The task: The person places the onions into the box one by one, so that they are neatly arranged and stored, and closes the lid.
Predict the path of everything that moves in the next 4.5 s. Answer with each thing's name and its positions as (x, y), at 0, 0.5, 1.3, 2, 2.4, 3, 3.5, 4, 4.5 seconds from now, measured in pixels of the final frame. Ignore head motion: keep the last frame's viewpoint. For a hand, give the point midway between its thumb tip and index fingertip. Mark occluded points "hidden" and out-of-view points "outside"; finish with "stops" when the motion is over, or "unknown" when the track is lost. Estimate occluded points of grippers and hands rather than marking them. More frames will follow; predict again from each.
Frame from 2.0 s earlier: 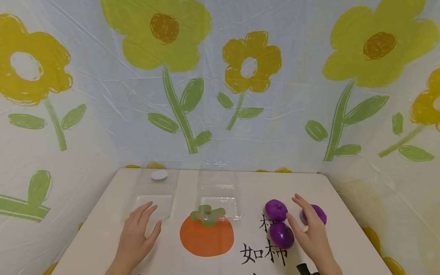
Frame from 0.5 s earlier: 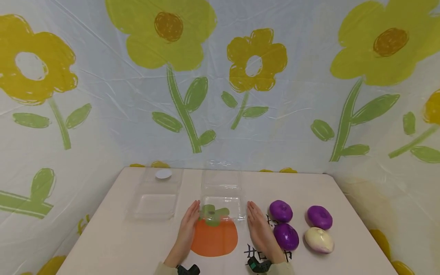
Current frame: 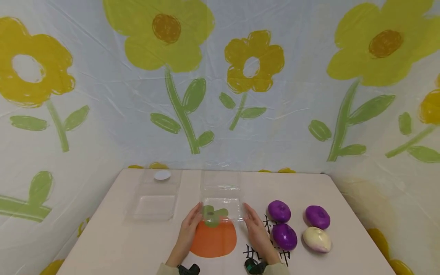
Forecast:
clear plastic clamshell box: (222, 199) (221, 202) (221, 209) (221, 217) stops
left hand: (201, 209) (201, 212) (200, 219) (199, 228) (198, 230) (196, 223) (200, 227) (199, 230) (199, 231)
right hand: (246, 210) (245, 213) (245, 221) (247, 228) (252, 228) (285, 222) (295, 225) (290, 229) (285, 233)

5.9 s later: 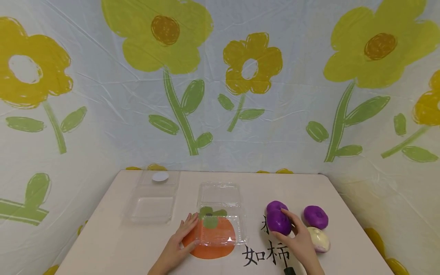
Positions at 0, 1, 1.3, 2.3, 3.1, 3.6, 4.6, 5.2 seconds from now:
dark purple onion: (279, 223) (248, 200) (234, 201) (214, 221) stops
right hand: (279, 222) (248, 201) (233, 201) (211, 221) (208, 222) (211, 217) (267, 199) (282, 209)

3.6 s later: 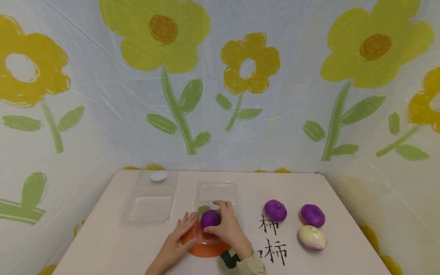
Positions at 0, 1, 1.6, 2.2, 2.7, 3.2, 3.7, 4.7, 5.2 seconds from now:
purple onion: (276, 211) (276, 211) (276, 211) (276, 211) (275, 211) (275, 211) (275, 211) (269, 201) (260, 201)
right hand: (209, 216) (264, 198) (279, 208) (280, 211) (280, 211) (278, 211) (277, 211) (272, 202) (262, 202)

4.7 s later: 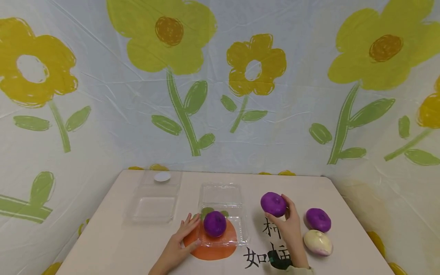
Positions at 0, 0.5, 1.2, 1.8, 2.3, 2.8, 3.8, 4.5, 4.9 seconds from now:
purple onion: (274, 205) (264, 204) (248, 215) (240, 222) (237, 226) (234, 228) stops
right hand: (276, 205) (266, 205) (249, 217) (241, 224) (237, 228) (235, 229) (243, 211) (251, 200) (249, 197)

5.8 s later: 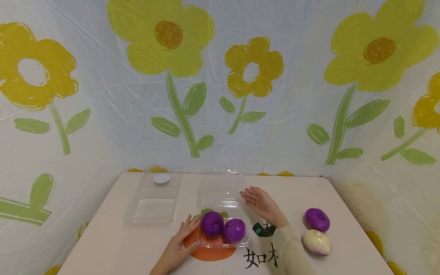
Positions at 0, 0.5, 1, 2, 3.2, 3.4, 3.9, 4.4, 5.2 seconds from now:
clear plastic clamshell box: (223, 218) (224, 218) (224, 222) (224, 226) stops
left hand: (200, 233) (200, 233) (200, 234) (200, 234) (198, 232) (198, 235) (202, 245) stops
right hand: (249, 190) (251, 190) (254, 198) (248, 223) (250, 224) (251, 226) (252, 237) (249, 246) (246, 246)

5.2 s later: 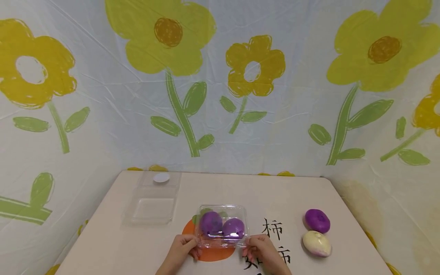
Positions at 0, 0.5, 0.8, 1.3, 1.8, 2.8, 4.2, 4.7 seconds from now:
clear plastic clamshell box: (223, 227) (223, 227) (223, 227) (222, 226) (223, 223) (221, 201) (220, 180) (220, 180)
dark purple onion: (211, 224) (211, 224) (211, 224) (211, 223) (211, 219) (212, 199) (211, 179) (211, 180)
purple onion: (233, 229) (233, 229) (233, 229) (233, 228) (233, 226) (231, 204) (229, 182) (229, 183)
left hand: (201, 245) (201, 246) (201, 245) (200, 246) (200, 240) (203, 214) (203, 189) (200, 198)
right hand: (245, 247) (246, 245) (246, 246) (245, 247) (244, 243) (242, 216) (239, 190) (253, 182)

